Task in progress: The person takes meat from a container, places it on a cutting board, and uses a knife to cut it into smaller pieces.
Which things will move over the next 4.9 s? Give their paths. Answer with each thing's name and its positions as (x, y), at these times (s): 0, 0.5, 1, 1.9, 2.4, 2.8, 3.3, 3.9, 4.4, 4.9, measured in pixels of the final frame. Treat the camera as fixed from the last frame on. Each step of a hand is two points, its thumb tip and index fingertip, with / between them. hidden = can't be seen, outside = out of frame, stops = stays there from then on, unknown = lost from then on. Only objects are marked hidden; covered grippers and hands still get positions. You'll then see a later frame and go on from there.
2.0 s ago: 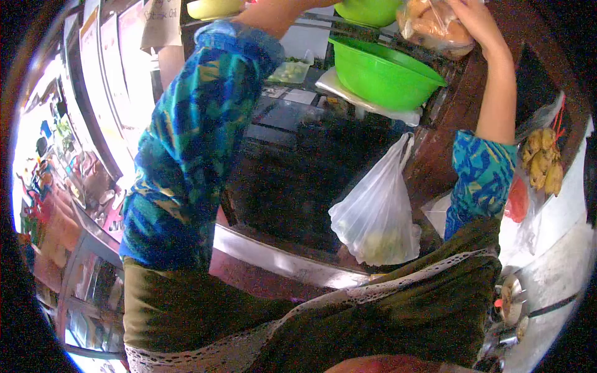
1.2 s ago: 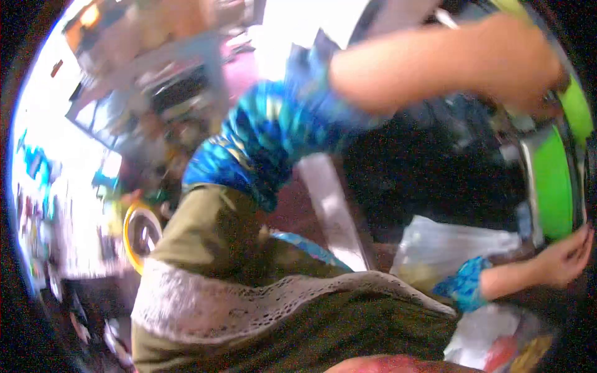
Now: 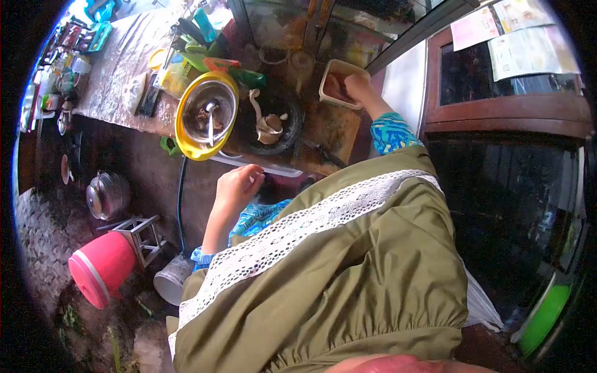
black-handled knife: (322, 152) (322, 152) (322, 152) (322, 152) (337, 152) (337, 163) (328, 170) (333, 169) (330, 161) (328, 161)
chunk of raw pink meat: hidden hidden (344, 73) (331, 118) (315, 129) (324, 143) stops
left hand: (261, 175)/(258, 170) (279, 171)/(278, 165) (288, 166)/(285, 162) (329, 115)/(328, 111) (318, 133)/(319, 127) (315, 155)/(324, 148) (320, 137)/(320, 138) (319, 150)/(317, 144) (317, 151)/(313, 150) (318, 155)/(315, 153)
right hand: (349, 84)/(352, 85) (342, 76)/(343, 74) (349, 74)/(350, 69) (347, 127)/(347, 121) (342, 161)/(346, 155) (341, 175)/(338, 175) (330, 178)/(331, 179) (335, 176)/(339, 174) (337, 170)/(340, 166) (334, 171)/(339, 169)

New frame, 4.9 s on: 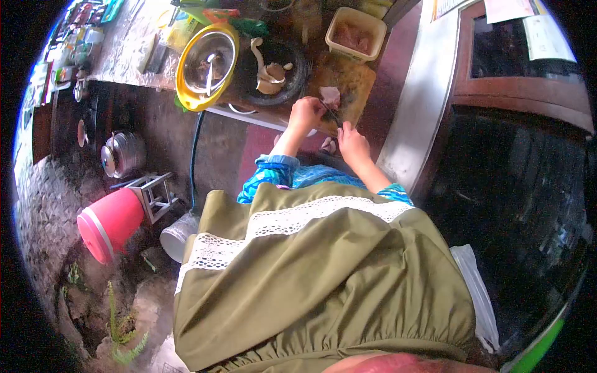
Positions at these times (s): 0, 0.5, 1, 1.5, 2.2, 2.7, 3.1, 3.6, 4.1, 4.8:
black-handled knife: (335, 117) (334, 115) (331, 109) (332, 118) (330, 118) (330, 118) (329, 112) (332, 121) (330, 121) (348, 127)
small scrap of raw meat: hidden hidden hidden hidden hidden hidden hidden hidden (310, 109) (324, 92)
left hand: (322, 108)/(319, 106) (322, 106)/(318, 104) (323, 107)/(318, 106) (322, 106)/(318, 105) (322, 106)/(317, 104) (322, 105)/(316, 102) (320, 106)/(316, 104) (320, 105)/(316, 103) (312, 107)/(310, 103) (338, 96)/(337, 91)

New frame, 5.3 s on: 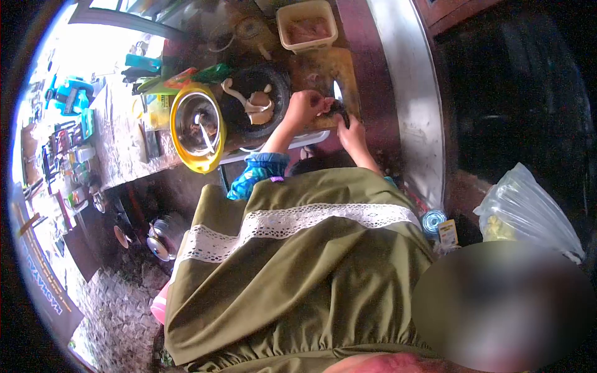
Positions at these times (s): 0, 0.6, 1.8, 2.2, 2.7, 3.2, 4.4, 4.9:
black-handled knife: (340, 103) (339, 123) (331, 113) (329, 111) (332, 123) (327, 111) stops
left hand: (329, 100)/(325, 101) (328, 118)/(329, 101) (328, 123)/(324, 98) (327, 122)/(323, 97) (330, 110)/(322, 95) (323, 105)/(317, 105) stops
right hand: (336, 115)/(344, 115) (341, 133)/(339, 135) (331, 126)/(332, 130) (330, 123)/(332, 126) (333, 129)/(335, 131) (327, 124)/(331, 125) stops

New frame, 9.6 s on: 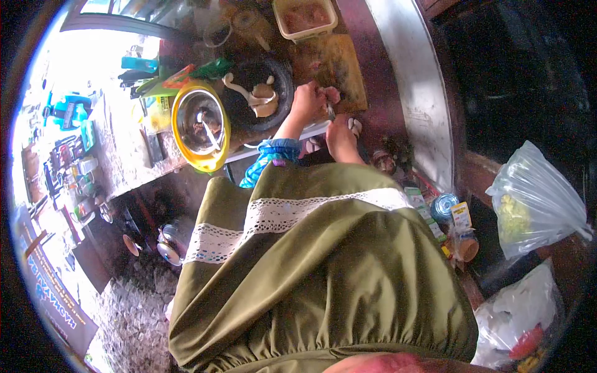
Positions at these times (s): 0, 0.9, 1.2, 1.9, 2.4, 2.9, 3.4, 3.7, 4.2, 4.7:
black-handled knife: (330, 111) (347, 106) (344, 104) (334, 96) (344, 105) (357, 91) (331, 85) (330, 88) (331, 87) (342, 92)
chunk of raw pink meat: (332, 95) (333, 86) (333, 84) (328, 81) (332, 85) (334, 79) stops
left hand: (324, 90)/(321, 91) (319, 86)/(314, 79) (325, 91)/(319, 84) (324, 89)/(320, 86) (320, 88)/(316, 84) (319, 91)/(311, 80) (320, 82)/(317, 79) stops
right hand: (328, 120)/(335, 119) (353, 115)/(361, 115) (351, 114)/(357, 114) (345, 109)/(351, 104) (354, 112)/(359, 109) (363, 101)/(371, 101) (344, 101)/(346, 95) (340, 101)/(344, 91) (342, 99)/(343, 93) (353, 100)/(354, 96)

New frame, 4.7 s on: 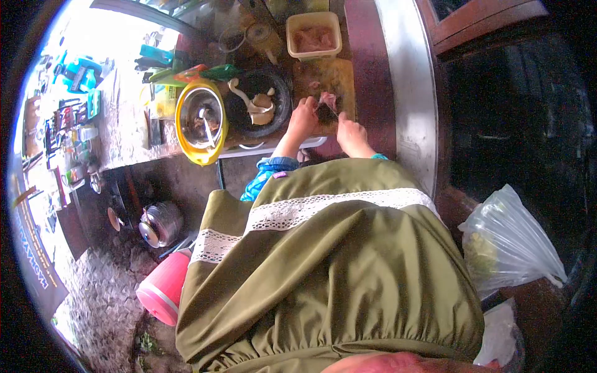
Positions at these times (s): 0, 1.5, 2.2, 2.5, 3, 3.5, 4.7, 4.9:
black-handled knife: (334, 114) (343, 119) (348, 118) (335, 123) (336, 126) (327, 126) (326, 123) (324, 117)
left hand: (315, 106)/(313, 101) (326, 105)/(328, 94) (318, 110)/(320, 105) (319, 113)/(315, 106) stops
right hand: (343, 124)/(345, 119) (347, 129)/(354, 131) (349, 129)/(356, 130) (339, 137)/(346, 137) (341, 140)/(348, 140) (334, 135)/(340, 135) (333, 134)/(337, 130) (331, 132)/(334, 126)

